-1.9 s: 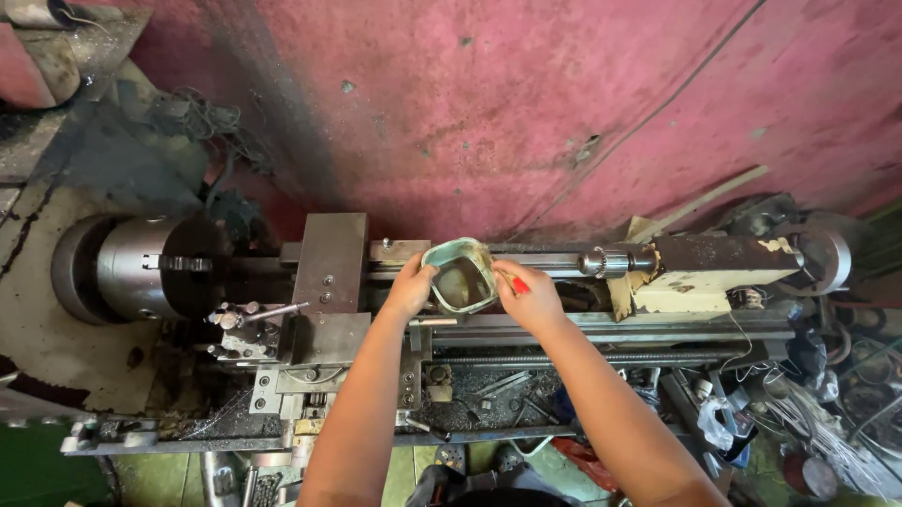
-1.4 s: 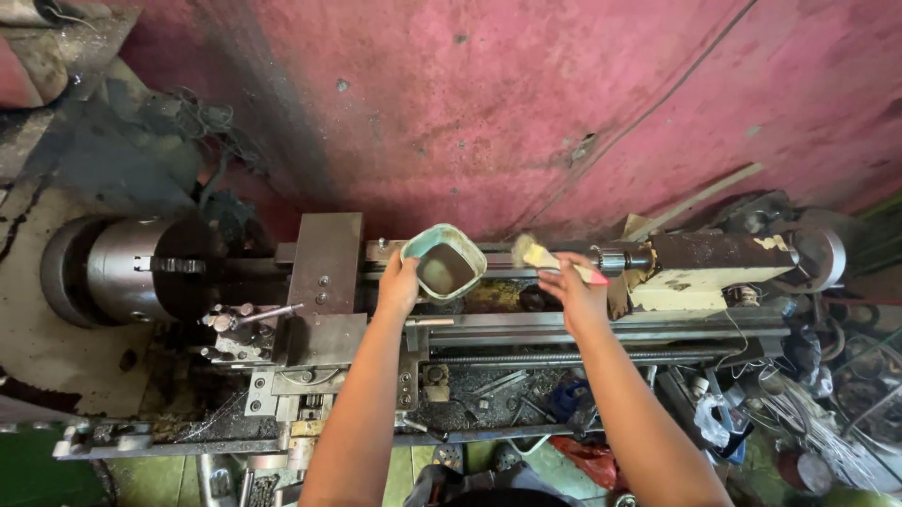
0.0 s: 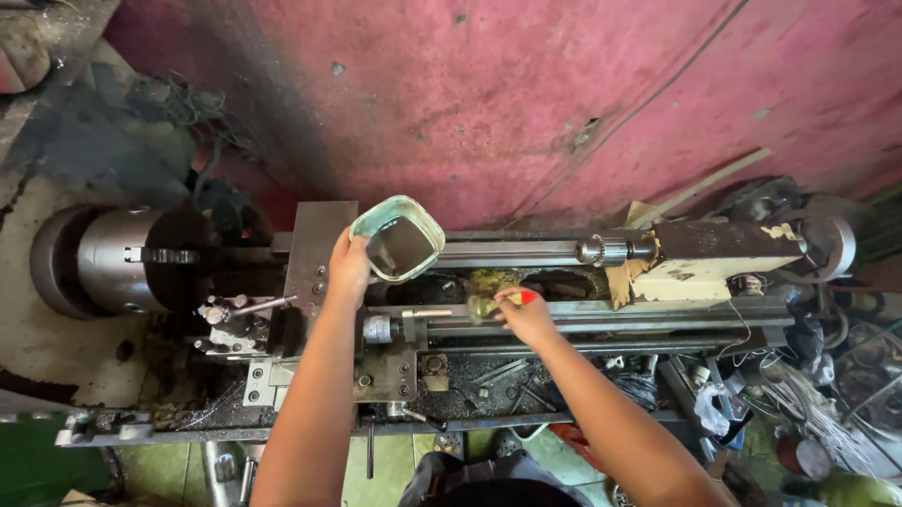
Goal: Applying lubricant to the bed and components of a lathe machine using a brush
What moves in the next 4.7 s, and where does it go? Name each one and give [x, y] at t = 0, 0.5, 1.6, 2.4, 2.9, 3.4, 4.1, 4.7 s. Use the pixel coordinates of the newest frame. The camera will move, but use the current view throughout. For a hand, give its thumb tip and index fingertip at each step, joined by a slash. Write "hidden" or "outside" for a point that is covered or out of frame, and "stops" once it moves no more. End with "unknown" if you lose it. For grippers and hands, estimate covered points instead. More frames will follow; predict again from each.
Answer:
pale green square plastic container: [397, 239] [393, 254] [360, 311] [363, 305] [388, 267] [445, 253] [452, 258] [453, 262]
paintbrush with red-tipped handle: [502, 301] [478, 301] [494, 302] [448, 271] [481, 296] [484, 310] [500, 309] [510, 318]
left hand: [366, 235]/[367, 223] [367, 245]/[369, 235] [317, 322]/[305, 286] [400, 353]/[356, 267] [415, 314]/[382, 243] [466, 297]/[447, 234] [473, 301]/[450, 245] [471, 304]/[454, 246]
right hand: [500, 302]/[495, 299] [478, 301]/[474, 297] [484, 302]/[479, 298] [449, 271]/[443, 263] [467, 293]/[466, 291] [474, 310]/[472, 305] [490, 317]/[486, 312] [509, 327]/[496, 315]

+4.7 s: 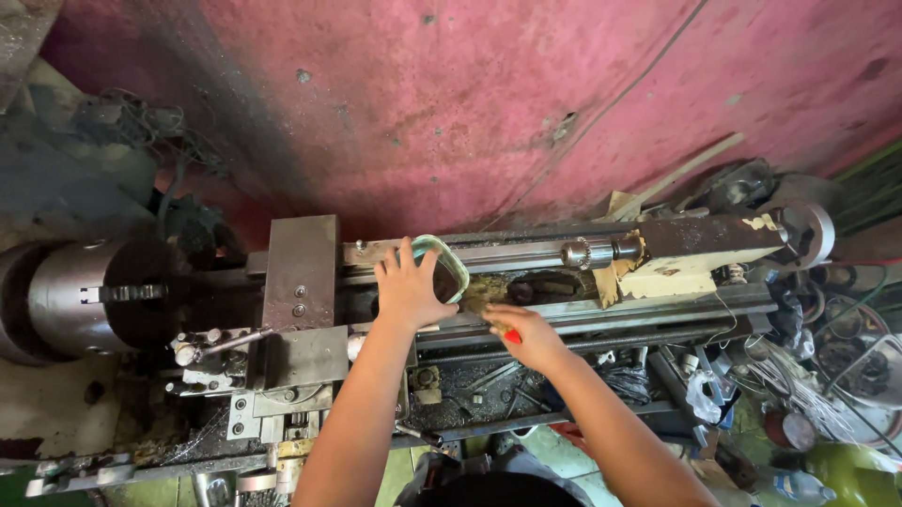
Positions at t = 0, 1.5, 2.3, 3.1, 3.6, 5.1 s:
paintbrush with red-tipped handle: [498, 325] [507, 317] [529, 314] [579, 297] [544, 336] [502, 332]
right hand: [497, 334]/[483, 323] [509, 329]/[504, 327] [531, 326]/[524, 323] [572, 303]/[572, 298] [538, 345]/[536, 332] [500, 342]/[491, 330]

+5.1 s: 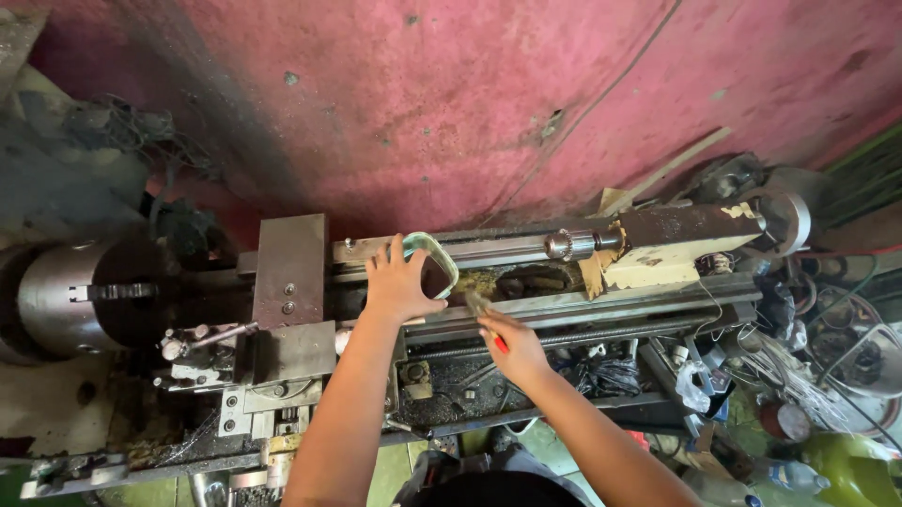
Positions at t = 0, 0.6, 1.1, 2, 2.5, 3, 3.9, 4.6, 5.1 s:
paintbrush with red-tipped handle: [488, 324] [477, 343] [463, 340] [472, 329] [469, 334] [496, 303] [474, 326] [463, 318] [459, 319]
right hand: [486, 334]/[478, 322] [478, 355]/[467, 348] [467, 360]/[454, 348] [477, 348]/[465, 339] [476, 353]/[468, 350] [481, 313]/[479, 302] [468, 342]/[465, 324] [461, 334]/[446, 320] [458, 333]/[449, 327]

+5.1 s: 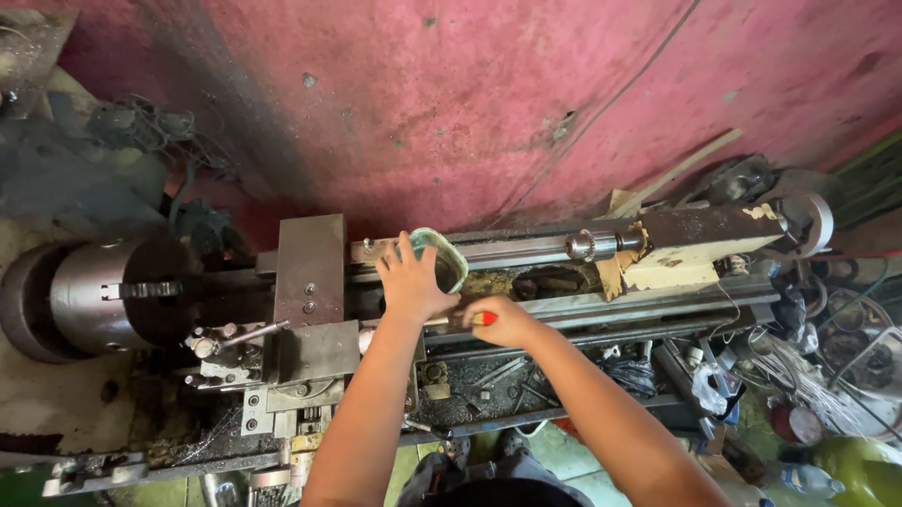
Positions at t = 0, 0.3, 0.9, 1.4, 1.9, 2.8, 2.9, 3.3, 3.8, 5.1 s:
paintbrush with red-tipped handle: [476, 320] [500, 306] [498, 315] [515, 290] [504, 318] [524, 298] [505, 306] [522, 311] [478, 319] [527, 316]
right hand: [475, 334]/[466, 328] [503, 323]/[492, 320] [509, 330]/[500, 326] [520, 303]/[509, 291] [508, 330]/[492, 320] [528, 301]/[524, 292] [508, 309]/[505, 301] [528, 316]/[523, 307] [476, 323]/[470, 312] [532, 325]/[520, 319]

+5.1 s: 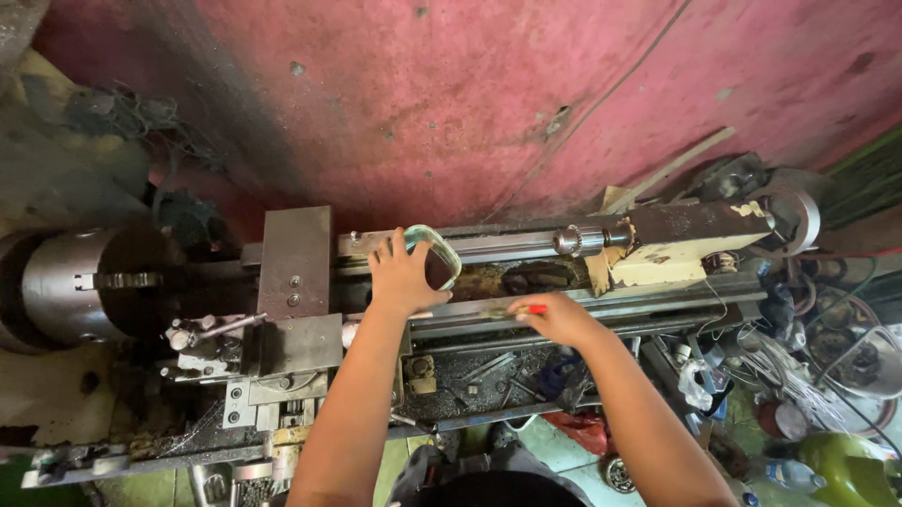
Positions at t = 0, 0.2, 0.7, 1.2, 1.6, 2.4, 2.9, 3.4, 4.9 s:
pale green square plastic container: [430, 259] [429, 259] [429, 258] [430, 258] [432, 260] [432, 259] [429, 258] [429, 258] [468, 251]
paintbrush with red-tipped handle: [516, 311] [537, 292] [528, 301] [507, 302] [529, 280] [535, 300] [492, 311] [529, 300] [520, 325]
left hand: [449, 301]/[427, 249] [450, 300]/[426, 252] [451, 300]/[426, 249] [451, 299]/[426, 248] [453, 302]/[428, 251] [451, 301]/[430, 250] [451, 298]/[426, 248] [451, 297]/[426, 247] [484, 295]/[469, 237]
right hand: [520, 321]/[508, 315] [542, 303]/[536, 292] [533, 304]/[525, 298] [513, 298]/[507, 293] [528, 291]/[523, 278] [530, 311]/[527, 300] [494, 315]/[489, 305] [535, 302]/[527, 296] [520, 341]/[512, 323]

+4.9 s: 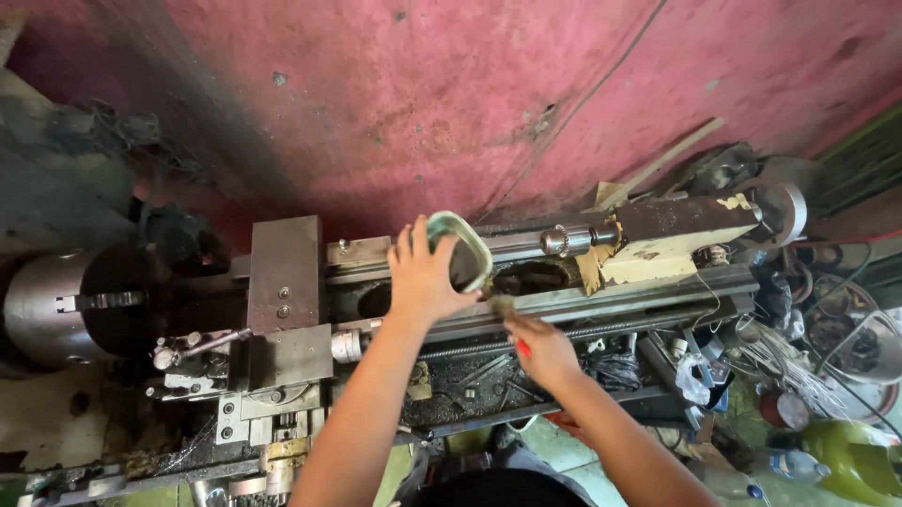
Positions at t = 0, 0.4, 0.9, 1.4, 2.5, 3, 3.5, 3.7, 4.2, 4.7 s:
pale green square plastic container: [455, 253] [472, 282] [484, 333] [445, 341] [458, 383] stops
paintbrush with red-tipped handle: [512, 325] [538, 319] [522, 328] [515, 333] [483, 308] [444, 310] [462, 298] [427, 296] [442, 292] [414, 301]
left hand: [473, 298]/[455, 239] [493, 327]/[473, 268] [496, 379]/[488, 322] [461, 387]/[447, 330] [473, 429]/[458, 370] stops
right hand: [513, 341]/[504, 324] [536, 330]/[533, 315] [524, 341]/[517, 320] [512, 344]/[505, 328] [485, 311]/[480, 309] [442, 311]/[434, 307] [464, 297]/[460, 292] [429, 292]/[426, 289] [434, 291]/[431, 292] [414, 297]/[415, 300]

